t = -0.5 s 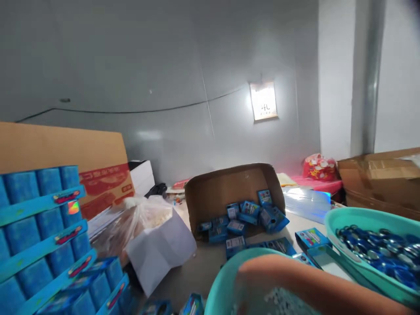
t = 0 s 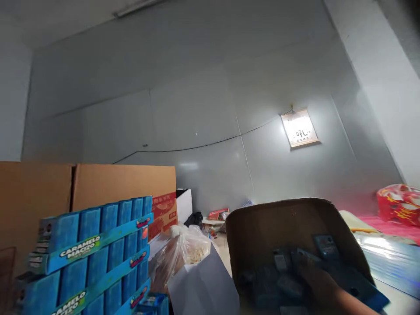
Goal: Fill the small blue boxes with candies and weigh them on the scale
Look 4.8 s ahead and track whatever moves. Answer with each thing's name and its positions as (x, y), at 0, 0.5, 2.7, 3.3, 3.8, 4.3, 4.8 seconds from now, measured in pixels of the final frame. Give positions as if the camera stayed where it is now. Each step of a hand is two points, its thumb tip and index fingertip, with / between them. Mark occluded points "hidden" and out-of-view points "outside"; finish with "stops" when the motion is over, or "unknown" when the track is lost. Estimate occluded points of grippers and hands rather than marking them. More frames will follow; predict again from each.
small blue candy box: (307, 260) outside outside outside outside outside outside
right hand: (309, 281)/(291, 268) outside unknown

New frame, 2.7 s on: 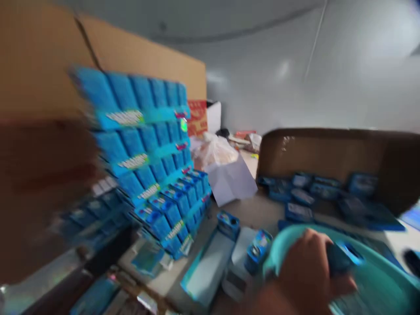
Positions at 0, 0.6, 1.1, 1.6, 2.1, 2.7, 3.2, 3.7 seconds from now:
small blue candy box: (343, 259) (335, 262) (340, 281) (356, 293) (352, 288) (349, 283) (353, 288) (362, 290)
handful of pale blue candies: hidden hidden (419, 309) (414, 285) (408, 283) (407, 284) (403, 288) (405, 283)
left hand: (361, 288)/(341, 250) (339, 273)/(321, 246) (338, 285)/(335, 267) (347, 296)/(351, 275) (358, 294)/(353, 276) (355, 292)/(349, 268) (361, 301)/(360, 277) (361, 300)/(358, 272)

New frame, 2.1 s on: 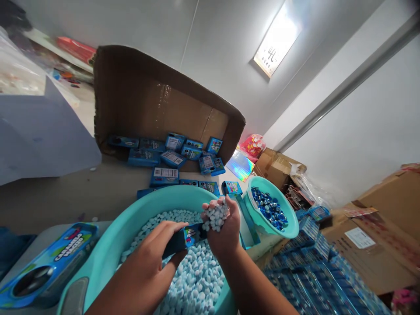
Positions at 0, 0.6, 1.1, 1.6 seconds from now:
handful of pale blue candies: (216, 215) (215, 218) (212, 224) (213, 220)

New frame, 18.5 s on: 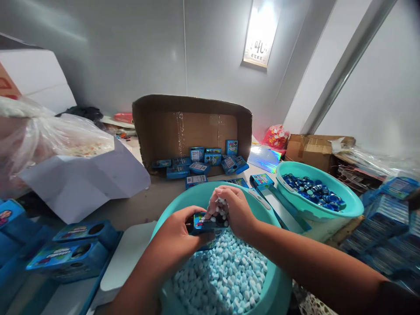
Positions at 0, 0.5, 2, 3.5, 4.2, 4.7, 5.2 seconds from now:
small blue candy box: (207, 227) (208, 223) (193, 215) (118, 243) (127, 228) (147, 213) (130, 222)
left hand: (214, 235)/(212, 217) (212, 232)/(211, 215) (206, 217)/(198, 205) (87, 212)/(88, 210) (132, 232)/(129, 220) (148, 231)/(172, 219) (144, 225)/(130, 198)
right hand: (215, 191)/(214, 206) (216, 196)/(212, 206) (203, 203)/(206, 198) (201, 248)/(198, 252) (194, 230)/(194, 232) (201, 220)/(202, 229) (200, 262)/(193, 249)

